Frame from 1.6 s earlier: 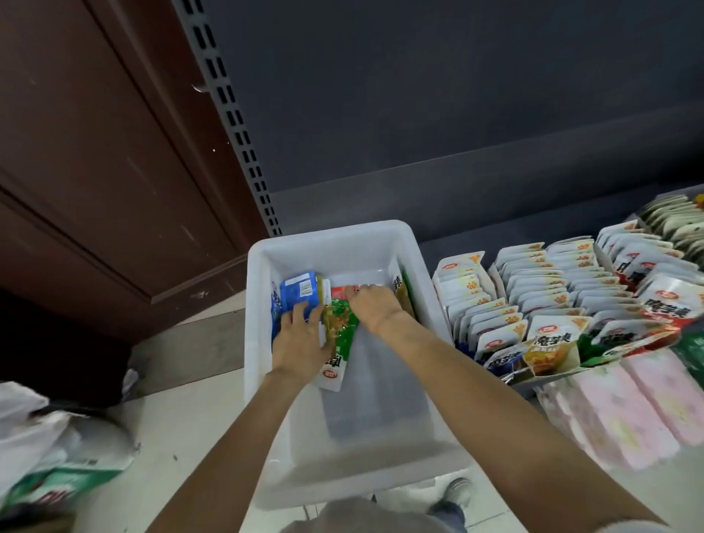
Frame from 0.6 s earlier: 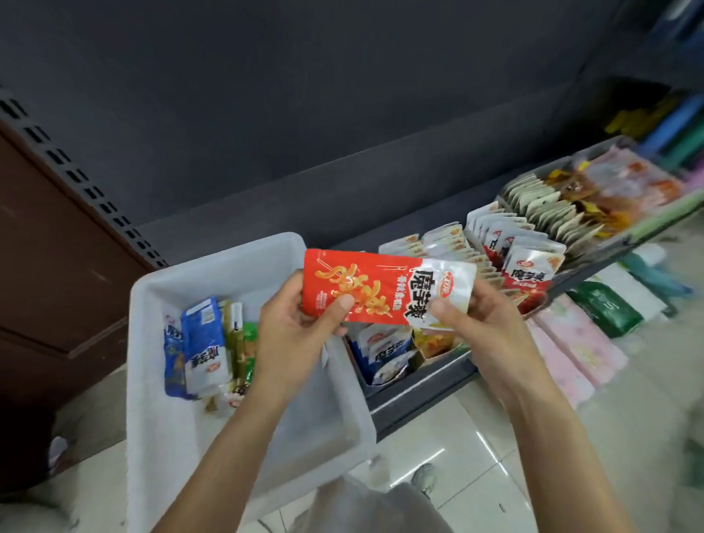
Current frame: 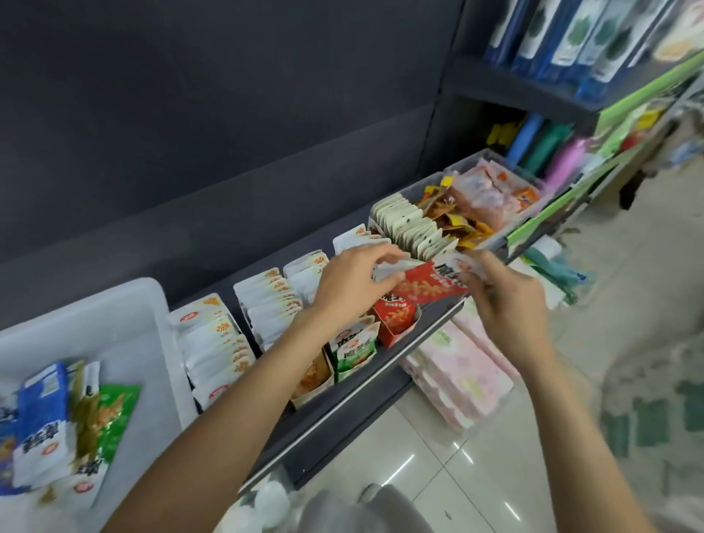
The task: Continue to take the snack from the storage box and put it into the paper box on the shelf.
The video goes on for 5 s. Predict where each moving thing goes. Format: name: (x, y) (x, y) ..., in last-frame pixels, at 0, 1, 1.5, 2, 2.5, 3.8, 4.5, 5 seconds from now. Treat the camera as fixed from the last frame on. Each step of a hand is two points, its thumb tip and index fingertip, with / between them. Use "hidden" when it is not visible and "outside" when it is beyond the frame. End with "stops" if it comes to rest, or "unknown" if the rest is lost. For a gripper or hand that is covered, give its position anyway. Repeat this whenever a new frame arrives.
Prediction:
red snack packet: (429, 280) (398, 307) stops
green snack packet: hidden hidden hidden (141, 376) (120, 399) (319, 350) (353, 342) (350, 344)
left hand: (405, 271)/(405, 252) (277, 286)/(287, 278) (95, 431)/(81, 404) (109, 409)/(106, 387) (103, 399)/(101, 377) (288, 375)/(289, 348) (344, 328)/(339, 317) (334, 320)/(336, 309)
right hand: (464, 270)/(463, 256) (350, 281)/(347, 266) (131, 427)/(133, 388) (139, 421)/(142, 389) (151, 474)/(152, 446) (314, 376)/(313, 356) (366, 340)/(361, 332) (359, 337)/(364, 310)

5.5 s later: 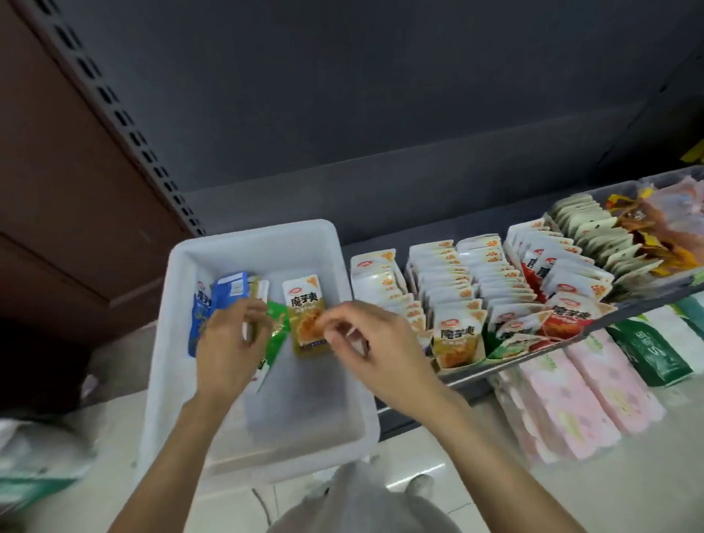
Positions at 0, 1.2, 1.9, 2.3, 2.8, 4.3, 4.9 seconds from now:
green snack packet: (271, 343) (277, 349) (448, 334) (631, 358) (521, 336) (514, 333) (514, 333)
gold snack packet: (306, 314) (306, 314) (306, 314) (306, 314) (306, 314) (322, 391) (432, 347)
left hand: (266, 316)/(266, 310) (239, 317)/(228, 294) (412, 350)/(424, 328) (531, 346)/(534, 307) (514, 320)/(515, 304) (304, 400)/(294, 379) (381, 364)/(384, 342)
right hand: (330, 328)/(319, 320) (282, 331)/(292, 323) (458, 331)/(479, 281) (676, 363)/(689, 360) (548, 330)/(546, 324) (314, 347)/(315, 327) (441, 343)/(444, 329)

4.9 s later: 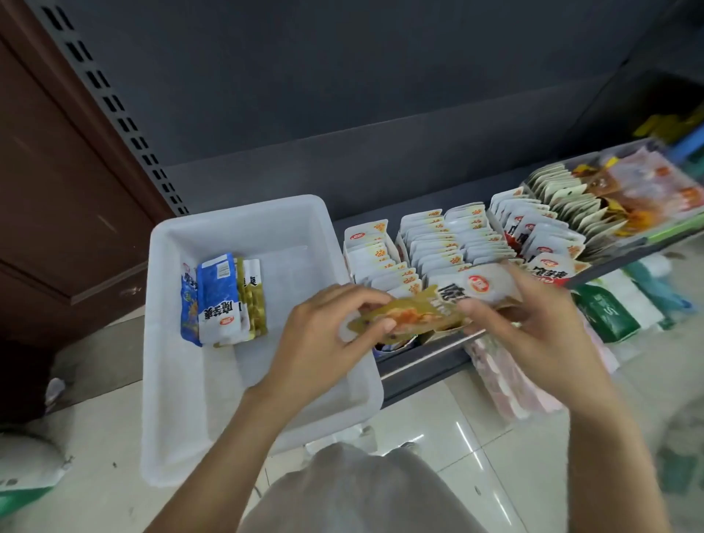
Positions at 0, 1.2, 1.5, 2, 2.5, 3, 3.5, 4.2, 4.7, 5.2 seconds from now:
gold snack packet: (437, 304) (457, 309) stops
blue snack packet: (219, 299) (219, 299) (219, 299) (238, 288) (441, 245) (419, 322) (413, 322) (420, 313) (403, 320) (398, 316)
left hand: (392, 322)/(392, 302) (283, 291)/(278, 279) (251, 313)/(215, 286) (218, 302)/(223, 298) (342, 292)/(327, 255) (378, 327)/(376, 310) (379, 324)/(375, 308) (394, 342)/(382, 292) (405, 324)/(386, 294) (384, 318)/(375, 312)
right hand: (453, 294)/(455, 281) (363, 267)/(355, 258) (259, 294)/(247, 273) (265, 302)/(240, 263) (446, 257)/(458, 234) (433, 320)/(431, 317) (418, 318)/(413, 308) (432, 307)/(430, 298) (402, 329)/(413, 304) (411, 313)/(416, 298)

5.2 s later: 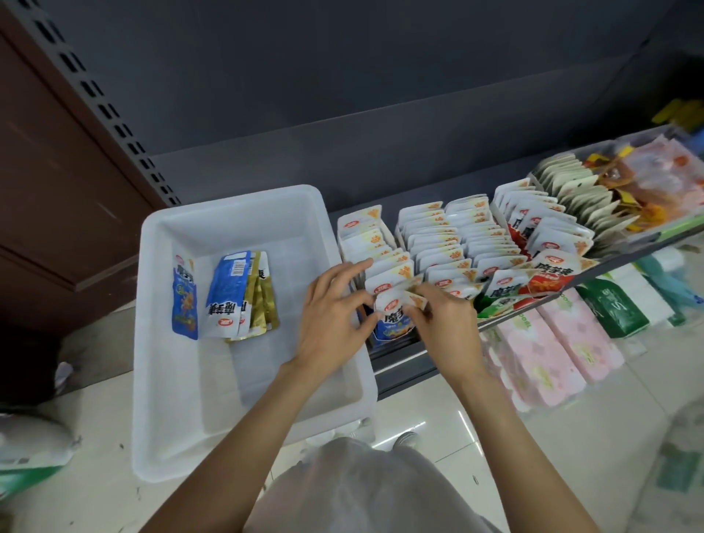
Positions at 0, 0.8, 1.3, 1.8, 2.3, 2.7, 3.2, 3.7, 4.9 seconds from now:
blue snack packet: (229, 295) (242, 287) (295, 268) (461, 237) (383, 298) (389, 294) (384, 291) (388, 292) hidden
blue snack packet: (185, 297) (185, 297) (185, 297) (185, 297) (185, 297) (185, 297) (185, 297) (185, 297) (435, 249)
left hand: (380, 315)/(371, 309) (253, 308)/(219, 283) (185, 252)/(215, 237) (390, 325)/(403, 313) (393, 328)/(408, 319) (389, 329)/(403, 320) (387, 324)/(399, 311) (212, 312)/(194, 284) (361, 278)/(348, 242)
right hand: (408, 310)/(413, 294) (262, 319)/(250, 289) (297, 269)/(293, 263) (459, 244)/(471, 263) (372, 295)/(359, 284) (398, 285)/(388, 282) (408, 279)/(407, 294) (263, 313)/(253, 298) (447, 248)/(453, 238)

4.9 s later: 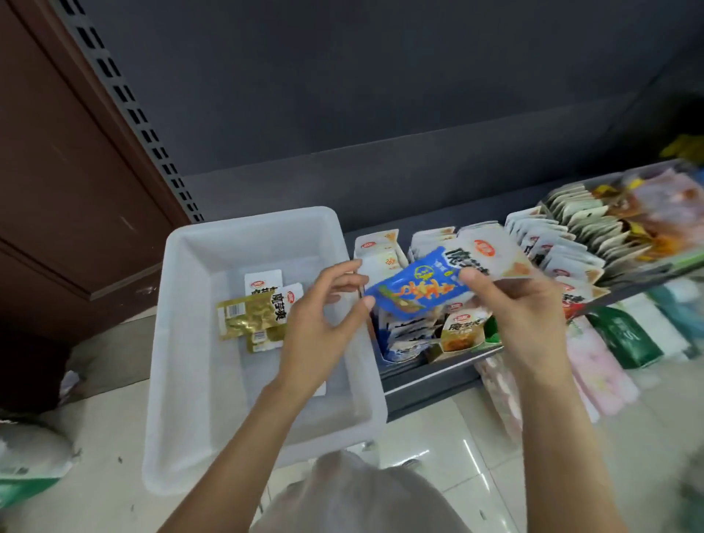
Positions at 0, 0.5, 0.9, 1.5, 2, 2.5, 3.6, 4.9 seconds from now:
blue snack packet: (449, 273) (456, 275) (391, 312) (393, 303) (400, 300) (406, 297) stops
gold snack packet: (260, 310) (260, 310) (260, 310) (260, 310) (260, 310) (263, 321) (617, 315) (466, 336)
left hand: (376, 298)/(365, 263) (406, 347)/(420, 334) (399, 347)/(419, 334) (401, 348)/(418, 336) (264, 317)/(258, 292) (273, 330)/(258, 314) (458, 339)/(462, 330) (292, 303)/(294, 302)
right hand: (460, 272)/(466, 263) (461, 267)/(456, 253) (393, 302)/(395, 305) (407, 296)/(399, 303) (344, 294)/(328, 282) (284, 335)/(276, 303) (663, 316)/(665, 303) (457, 310)/(442, 294)

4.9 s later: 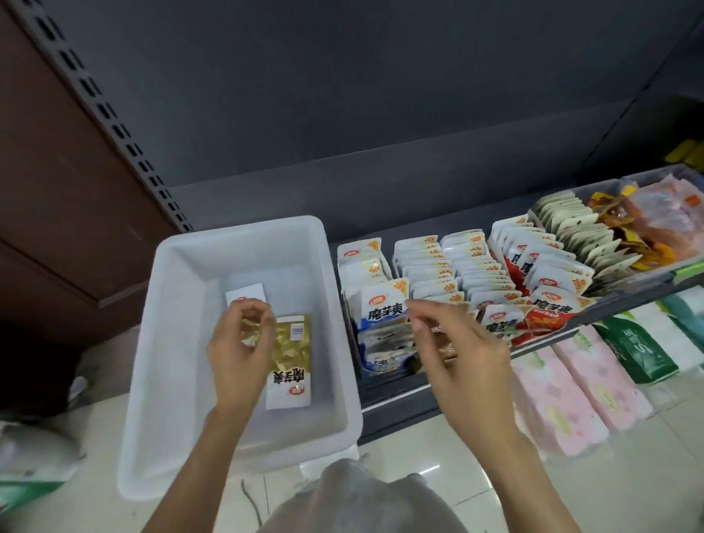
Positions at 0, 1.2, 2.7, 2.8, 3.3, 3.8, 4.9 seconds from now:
gold snack packet: (289, 362) (283, 313) (445, 332) stops
gold snack packet: (249, 313) (249, 313) (249, 313) (249, 313) (248, 324) (271, 344) (564, 360)
left hand: (267, 310)/(269, 309) (243, 312)/(252, 304) (351, 287)/(356, 275) (306, 292)/(311, 280) (268, 343)/(232, 308) (270, 388)/(258, 336) (399, 332)/(407, 311)
right hand: (422, 318)/(409, 302) (322, 295)/(320, 289) (461, 326)/(463, 324) (463, 315)/(464, 305) (265, 332)/(258, 307) (283, 342)/(271, 322) (589, 355)/(585, 357)

